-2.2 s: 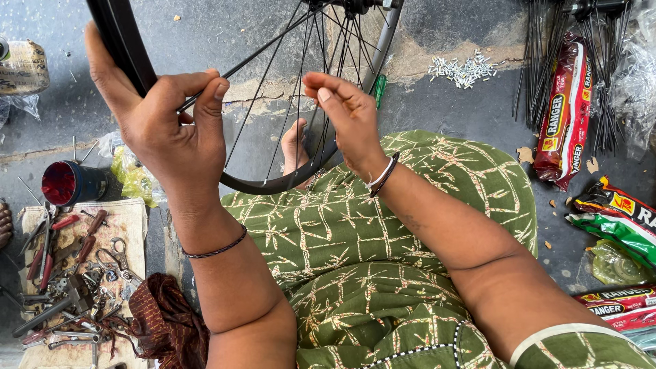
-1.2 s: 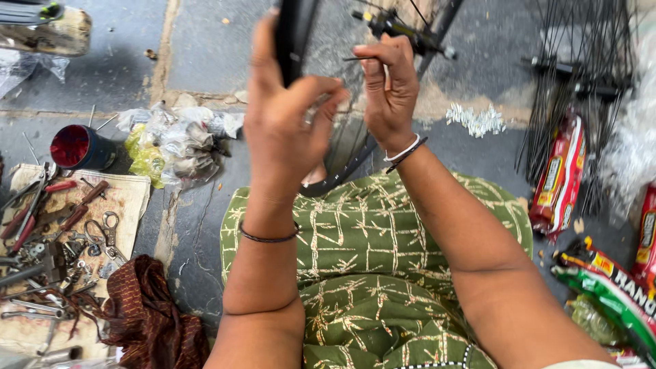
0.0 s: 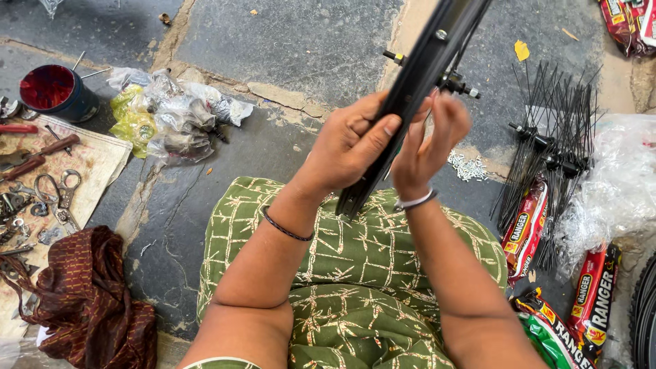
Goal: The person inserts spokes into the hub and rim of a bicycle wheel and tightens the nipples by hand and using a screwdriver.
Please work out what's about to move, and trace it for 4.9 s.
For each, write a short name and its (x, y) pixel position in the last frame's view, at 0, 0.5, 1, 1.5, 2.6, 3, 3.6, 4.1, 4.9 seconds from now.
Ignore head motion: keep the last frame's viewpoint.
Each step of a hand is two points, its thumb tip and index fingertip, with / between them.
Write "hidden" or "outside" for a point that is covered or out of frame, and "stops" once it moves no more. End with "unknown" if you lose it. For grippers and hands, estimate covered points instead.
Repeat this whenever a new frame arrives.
black spoked bicycle wheel: (415, 82) (414, 91) (423, 97) (439, 107) (451, 96) (448, 98) (443, 103) (461, 74) (406, 137)
small silver spoke nipple: hidden hidden hidden hidden (482, 131) (472, 159) hidden hidden hidden
left hand: (394, 122)/(410, 94) (396, 118)/(413, 91) (398, 134)/(413, 102) (399, 145)/(414, 121) (404, 155)/(422, 130) (418, 142)/(441, 117) (419, 145)/(435, 116) (420, 151)/(413, 155) (397, 152)/(408, 139)
right hand: (418, 124)/(431, 107) (395, 131)/(389, 126) (397, 138)/(398, 130) (519, 145)/(519, 139) (482, 130)/(484, 126) (509, 167)/(487, 162) (433, 124)/(411, 107) (395, 150)/(399, 140) (400, 129)/(405, 112)

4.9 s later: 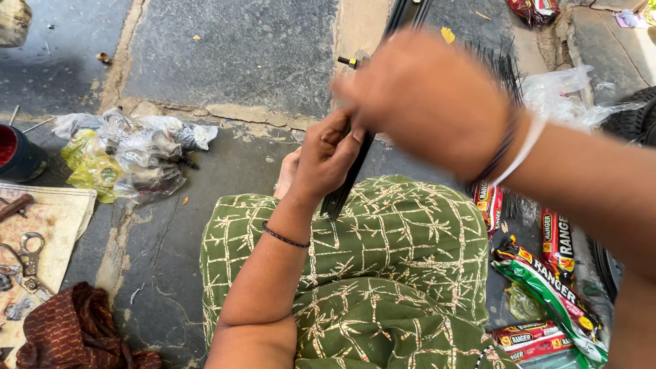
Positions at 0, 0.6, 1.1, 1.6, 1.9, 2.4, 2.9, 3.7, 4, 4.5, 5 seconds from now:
black spoked bicycle wheel: (364, 118) (364, 92) (375, 85) (377, 83) (377, 82) (380, 84) (381, 84) (387, 84) (384, 83) (377, 86) (379, 86)
small silver spoke nipple: hidden (349, 121) hidden hidden hidden (358, 136) hidden hidden (361, 135) hidden hidden
left hand: (360, 133)/(366, 119) (346, 124)/(329, 103) (349, 129)/(353, 118) (351, 136)/(351, 122) (354, 136)/(348, 126) (356, 137)/(353, 123) (355, 140)/(361, 129) (361, 141)/(365, 129) (347, 140)/(355, 126) (352, 137)/(356, 127) (358, 139)/(355, 128)
right hand: (360, 103)/(361, 87) (336, 25)/(347, 17) (412, 63)/(401, 53) (352, 130)/(354, 119) (355, 129)/(363, 118) (353, 133)/(363, 124) (361, 142)/(352, 128) (365, 141)/(360, 126) (358, 128)/(369, 127) (359, 136)/(356, 122) (359, 135)/(374, 127)

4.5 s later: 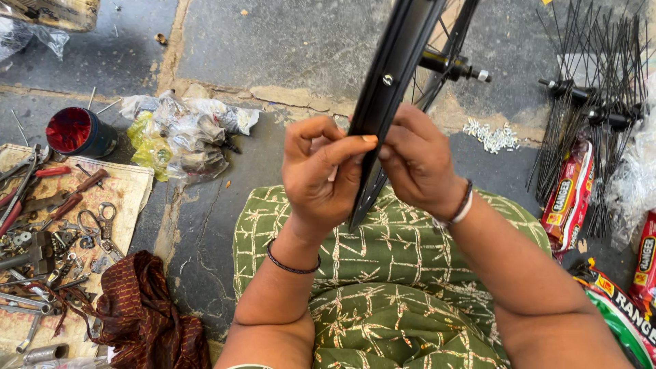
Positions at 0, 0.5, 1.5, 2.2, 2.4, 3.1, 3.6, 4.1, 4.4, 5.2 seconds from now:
black spoked bicycle wheel: (398, 87) (399, 88) (379, 96) (386, 90) (396, 87) (401, 82) (413, 83) (380, 98) (381, 76) (389, 80)
small silver spoke nipple: hidden hidden (349, 155) (368, 127) (380, 116) (392, 94) (395, 104) (333, 63) (316, 94) (349, 81)
left hand: (363, 147)/(365, 138) (369, 152)/(362, 141) (346, 174)/(345, 151) (354, 169)/(365, 149) (355, 160)/(366, 139) (368, 148)/(388, 123) (366, 151)/(387, 129) (330, 136)/(347, 112) (326, 159)/(339, 133) (347, 153)/(358, 135)
right hand: (373, 145)/(369, 129) (373, 143)/(391, 137) (377, 101)/(390, 106) (392, 63)/(388, 58) (415, 52)/(409, 47) (420, 42)/(414, 27) (422, 38)/(441, 41) (511, 88)/(512, 88) (461, 117)/(463, 115) (498, 92)/(498, 91)

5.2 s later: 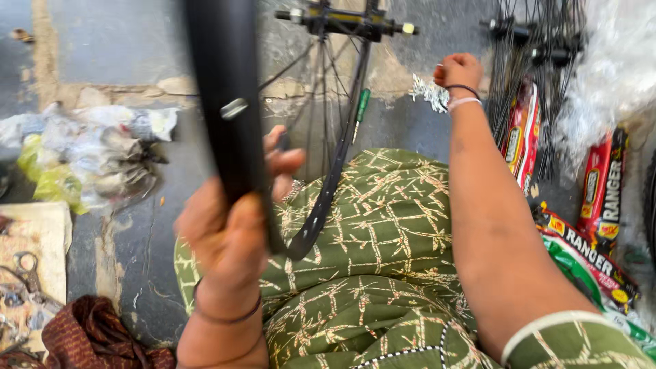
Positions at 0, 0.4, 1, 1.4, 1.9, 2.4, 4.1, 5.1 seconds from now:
black spoked bicycle wheel: (287, 97) (300, 102) (309, 135) (327, 83) (317, 149) (323, 160) (298, 144) (303, 97)
green-handled screwdriver: (360, 113) (360, 113) (360, 113) (360, 113) (360, 113) (360, 113) (360, 113) (387, 124)
small silver spoke nipple: (234, 108) (299, 51) (321, 43) (334, 39) hidden hidden hidden (274, 88)
small silver spoke nipple: hidden (439, 92) hidden hidden hidden hidden hidden (276, 173)
left hand: (249, 202)/(265, 169) (288, 158)/(302, 114) (310, 149)/(322, 131) (317, 149)/(317, 146) (310, 149)/(318, 115) (318, 148)/(326, 135) (275, 172)/(267, 167) (271, 181)/(252, 166)
right hand: (443, 59)/(443, 57) (470, 103)/(458, 91) (278, 162)/(221, 133) (260, 197)/(250, 182) (277, 155)/(198, 141) (275, 172)/(245, 147) (484, 18)/(483, 18) (396, 94)/(409, 79)

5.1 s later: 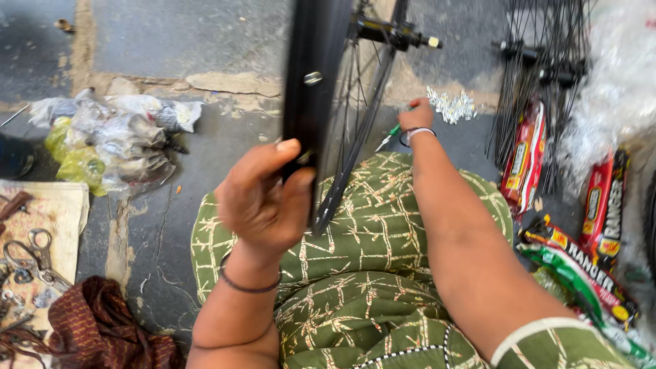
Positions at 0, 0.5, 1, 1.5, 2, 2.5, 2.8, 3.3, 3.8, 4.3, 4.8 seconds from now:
black spoked bicycle wheel: (338, 87) (346, 95) (368, 108) (358, 117) (364, 108) (385, 91) (416, 59) (357, 189) (359, 179) (402, 57) (401, 69)
green-handled screwdriver: (391, 136) hidden (387, 240) (343, 229) (312, 227) (294, 226) (303, 197) (320, 145) (331, 159) (309, 187) (292, 210)
small silver spoke nipple: (313, 77) (352, 67) (379, 75) (367, 88) (369, 93) (385, 86) hidden hidden hidden hidden hidden
small silver spoke nipple: (305, 157) (334, 142) (357, 142) (345, 156) hidden hidden hidden hidden hidden hidden hidden
left hand: (300, 165)/(285, 148) (326, 152)/(328, 133) (347, 152)/(330, 131) (351, 168)/(330, 148) (366, 190)/(341, 153) (372, 182)/(364, 153) (360, 175)/(352, 161) (352, 165)/(344, 157) (358, 170)/(350, 150) (352, 156)/(338, 149) (365, 186)/(355, 134)
right hand: (400, 110)/(412, 96) (636, 115)/outside (367, 245)/(413, 246) (331, 273)/(325, 288) (277, 329)/(262, 311) (318, 306)/(180, 354) (271, 303)/(228, 325) (293, 269)/(219, 301) (290, 264)/(251, 258) (340, 289)/(199, 322) (261, 311)/(233, 300)

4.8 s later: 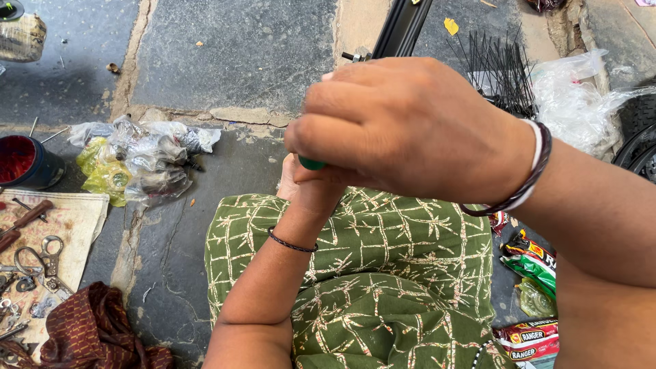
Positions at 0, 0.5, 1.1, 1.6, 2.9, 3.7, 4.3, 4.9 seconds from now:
black spoked bicycle wheel: (395, 43) (394, 52) (398, 35) (377, 80) (340, 108) (331, 93) (339, 91) (344, 90)
green-handled screwdriver: (313, 161) (303, 169) (311, 151) (305, 184) (420, 124) hidden hidden hidden
small silver spoke nipple: hidden hidden hidden (377, 61) (296, 49) (292, 51) (289, 53) (296, 51)
left hand: (372, 138)/(361, 100) (366, 130)/(378, 109) (360, 129)/(363, 99) (359, 133)/(360, 107) (292, 118)/(270, 82) (265, 93)/(248, 68) (283, 118)/(276, 109) (292, 115)/(285, 103)
right hand: (313, 172)/(300, 146) (304, 193)/(285, 150) (299, 181)/(280, 137) (330, 216)/(281, 213) (409, 92)/(406, 89) (366, 171)/(361, 170) (355, 117)/(342, 101) (304, 112)/(303, 92)

